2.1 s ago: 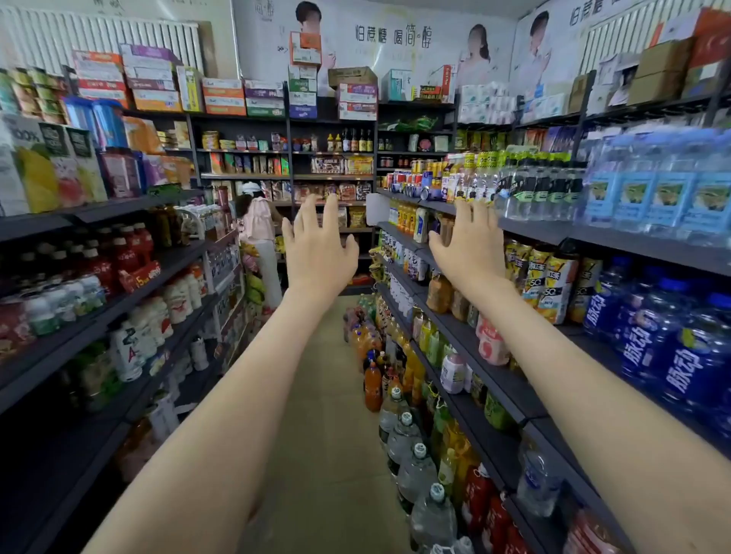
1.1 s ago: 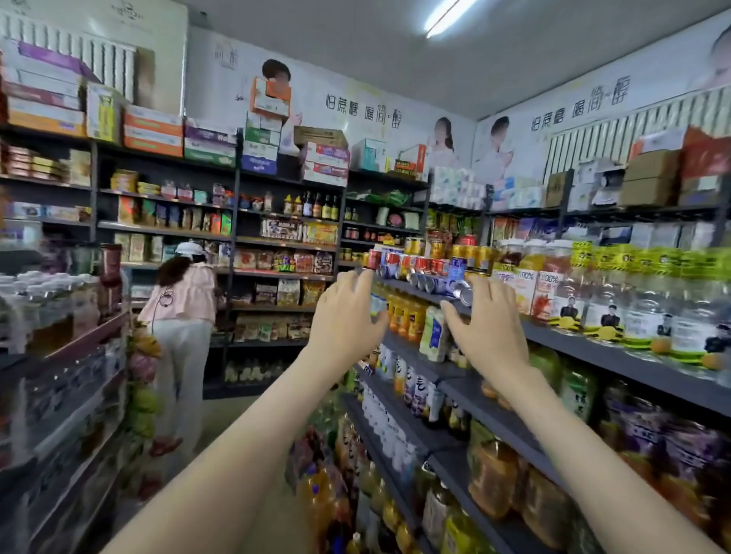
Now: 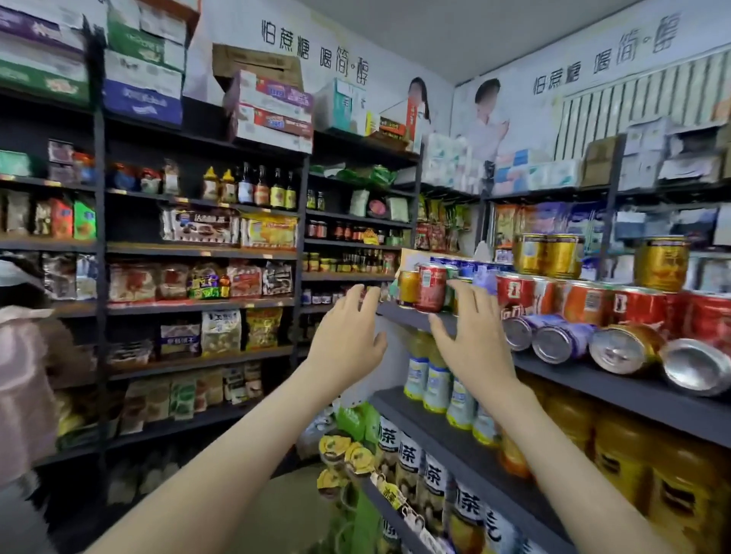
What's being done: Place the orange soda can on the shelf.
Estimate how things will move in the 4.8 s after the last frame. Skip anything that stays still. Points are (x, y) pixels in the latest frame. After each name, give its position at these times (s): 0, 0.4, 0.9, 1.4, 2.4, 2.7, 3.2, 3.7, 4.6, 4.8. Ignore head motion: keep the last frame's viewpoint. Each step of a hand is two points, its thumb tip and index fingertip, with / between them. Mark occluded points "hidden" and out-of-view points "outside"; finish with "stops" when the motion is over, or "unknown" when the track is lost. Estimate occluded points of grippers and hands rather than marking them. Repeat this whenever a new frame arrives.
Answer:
orange and white soda can: hidden (421, 271) (421, 271) (421, 271) (416, 283) (413, 272) (407, 245) (401, 245) (415, 281) (420, 283)
left hand: (385, 324)/(376, 280) (365, 288)/(363, 262) (396, 282)/(399, 259) (389, 262)/(395, 247) (405, 285)/(416, 270) (409, 285)/(420, 271) (400, 260)/(401, 247) (391, 250)/(393, 235) (412, 268)/(429, 259) (420, 268)/(438, 260)
right hand: (433, 311)/(450, 280) (402, 288)/(418, 265) (421, 282)/(440, 261) (406, 252)/(420, 236) (408, 269)/(431, 270) (399, 261)/(430, 259) (399, 230)/(423, 236) (405, 238)/(418, 245) (425, 251)/(433, 251) (431, 251)/(436, 251)

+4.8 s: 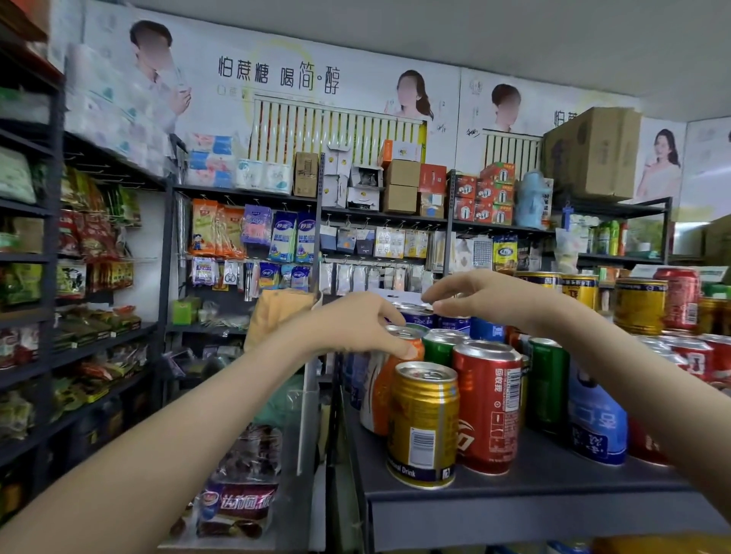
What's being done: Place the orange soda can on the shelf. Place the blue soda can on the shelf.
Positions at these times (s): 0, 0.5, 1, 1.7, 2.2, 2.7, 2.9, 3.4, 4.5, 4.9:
light blue almond drink can: (403, 350) (403, 350) (361, 342) (378, 236) (359, 248) (362, 261) (366, 263) (377, 309) (368, 352) (368, 352)
left hand: (420, 352)/(409, 321) (381, 248)/(379, 245) (347, 312)/(347, 300) (351, 252)/(336, 275) (344, 212)/(345, 217) (382, 234)/(359, 239) (388, 236)/(370, 235) (367, 291)/(360, 255) (333, 332)/(327, 308) (301, 303)/(313, 280)
right hand: (430, 307)/(417, 303) (404, 282)/(395, 270) (357, 319)/(373, 305) (403, 203)/(404, 215) (387, 241)/(380, 238) (376, 242)/(369, 236) (375, 249)/(365, 215) (363, 306)/(366, 282) (356, 294)/(374, 298) (346, 300)/(370, 307)

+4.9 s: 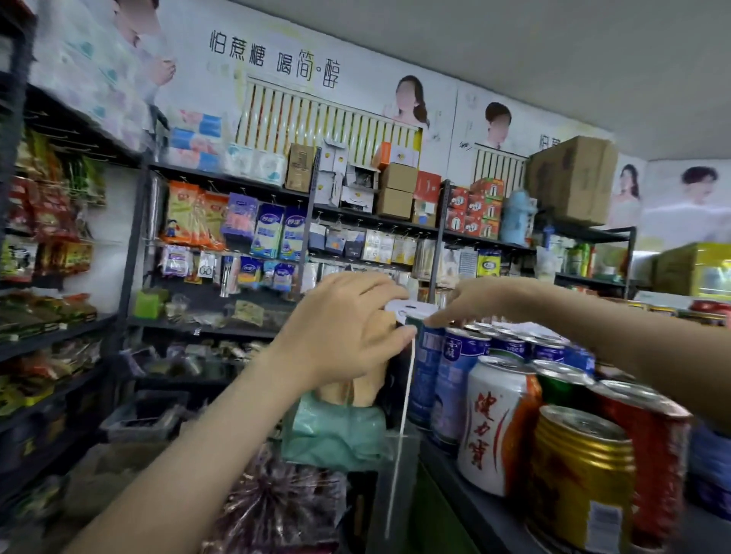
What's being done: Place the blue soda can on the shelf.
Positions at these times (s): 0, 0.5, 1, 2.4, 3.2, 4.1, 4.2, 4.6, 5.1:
dark blue soda can: (426, 371) (436, 360) (465, 285) (452, 259) (435, 332) hidden hidden hidden hidden
left hand: (413, 326)/(408, 296) (403, 287)/(412, 300) (409, 258)/(408, 261) (467, 240)/(462, 206) (433, 311)/(436, 272) (468, 315)/(465, 300) (475, 311)/(479, 307) (453, 321)/(511, 340) (448, 314)/(457, 319)
right hand: (422, 319)/(440, 326) (413, 333)/(440, 328) (467, 242)/(481, 249) (444, 228)/(452, 207) (425, 284)/(443, 295) (533, 304)/(512, 301) (549, 312)/(524, 311) (541, 329)/(513, 332) (504, 325)/(467, 318)

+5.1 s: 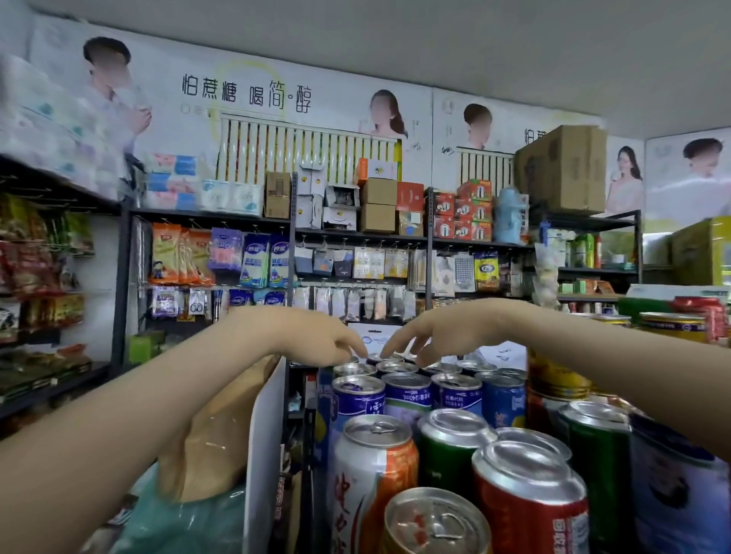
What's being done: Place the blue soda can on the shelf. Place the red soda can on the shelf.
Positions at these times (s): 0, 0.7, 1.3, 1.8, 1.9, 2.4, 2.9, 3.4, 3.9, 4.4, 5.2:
light blue almond drink can: (407, 399) (402, 398) (412, 357) (449, 226) (442, 219) (400, 289) (399, 314) (409, 374) (407, 403) stops
blue soda can with lemon print: (504, 401) (504, 401) (504, 401) (504, 401) (504, 401) (504, 401) (504, 401) (504, 401) (504, 401) (505, 405) (539, 282)
left hand: (349, 355)/(370, 357) (386, 371)/(385, 365) (403, 386)/(389, 371) (400, 258)/(402, 263) (384, 223)/(387, 225) (392, 229)/(395, 224) (410, 258)/(409, 249) (434, 338)/(428, 325) (423, 396)/(422, 372) (465, 375)/(456, 354) (507, 305)/(487, 295)
right hand: (418, 361)/(380, 356) (407, 401)/(375, 376) (420, 322)/(399, 310) (496, 207)/(474, 207) (501, 224)/(470, 210) (402, 266)/(389, 243) (395, 302)/(390, 264) (437, 350)/(425, 320) (478, 383)/(463, 358) (482, 394)/(501, 383) (575, 238)/(574, 254)

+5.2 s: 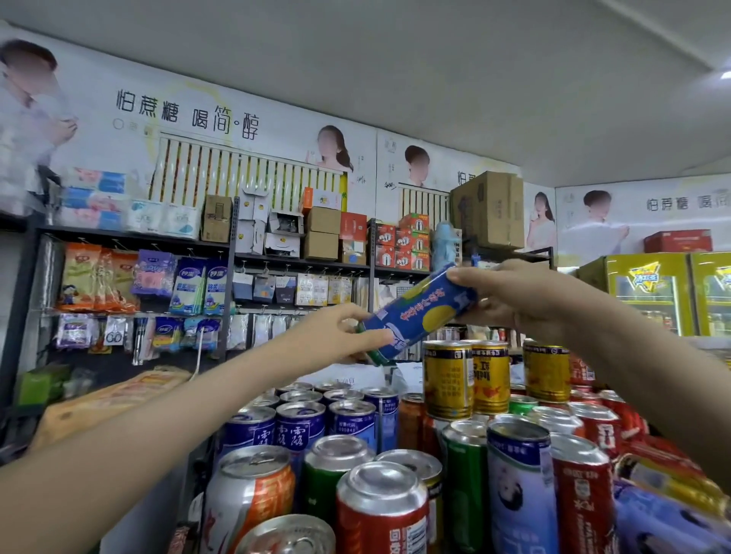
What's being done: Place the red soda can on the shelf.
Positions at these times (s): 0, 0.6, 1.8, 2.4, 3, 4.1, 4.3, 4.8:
blue soda can with lemon print: (417, 313) (406, 330) (395, 426) stops
red cola can: (383, 514) (383, 514) (383, 514) (383, 514) outside (413, 463) (387, 531) outside
left hand: (393, 334)/(383, 325) (413, 310)/(408, 267) (331, 426)/(337, 397) (349, 413)/(348, 382) (366, 497)/(352, 448) (389, 472)/(348, 396) (429, 510)/(389, 425) (426, 541)/(380, 481)
right hand: (445, 276)/(450, 289) (402, 324)/(405, 280) (381, 440)/(402, 425) (377, 395)/(380, 352) outside/(348, 443) (476, 479)/(430, 440) outside/(407, 525) (436, 491)/(412, 430)

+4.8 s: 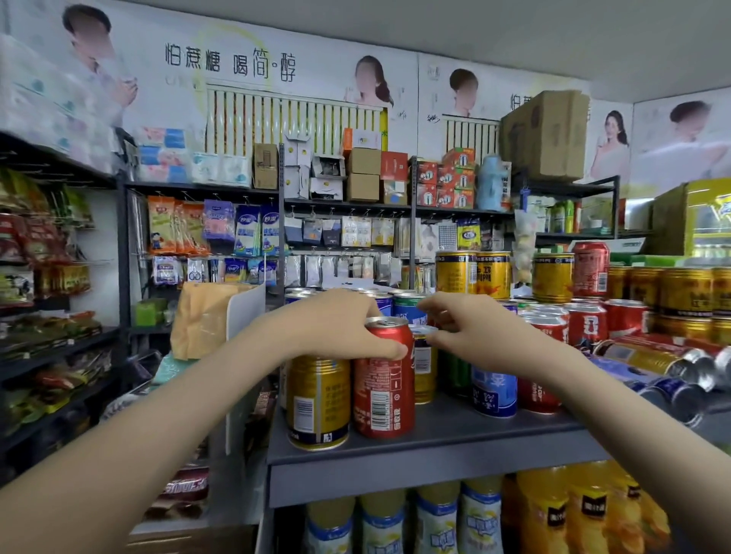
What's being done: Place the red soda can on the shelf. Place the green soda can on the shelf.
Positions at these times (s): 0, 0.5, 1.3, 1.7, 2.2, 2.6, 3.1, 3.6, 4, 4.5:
red cola can: (384, 378) (430, 377) (454, 376) stops
green Sprite can: (362, 355) (362, 355) (367, 361) (366, 358) (391, 260) (375, 246) (377, 302) (362, 356) stops
short gold drink can: (421, 366) (421, 366) (421, 366) (421, 366) (421, 366) (421, 366) (421, 366) (421, 366) (410, 364) (404, 352)
left hand: (409, 347)/(388, 327) (457, 343)/(425, 324) (351, 314)/(348, 313) (338, 332)/(343, 324) (349, 256)/(345, 284) (352, 228)/(352, 241) (395, 283)/(386, 261) (377, 337)/(374, 309) (376, 324)/(383, 289) (382, 315)/(388, 287)
right hand: (423, 329)/(412, 298) (433, 291)/(421, 285) (360, 334)/(359, 316) (348, 363)/(364, 311) (384, 260)/(405, 209) (383, 267)/(408, 222) (410, 299)/(412, 277) (391, 323)/(410, 319) (393, 334)/(417, 333) (391, 331)/(410, 323)

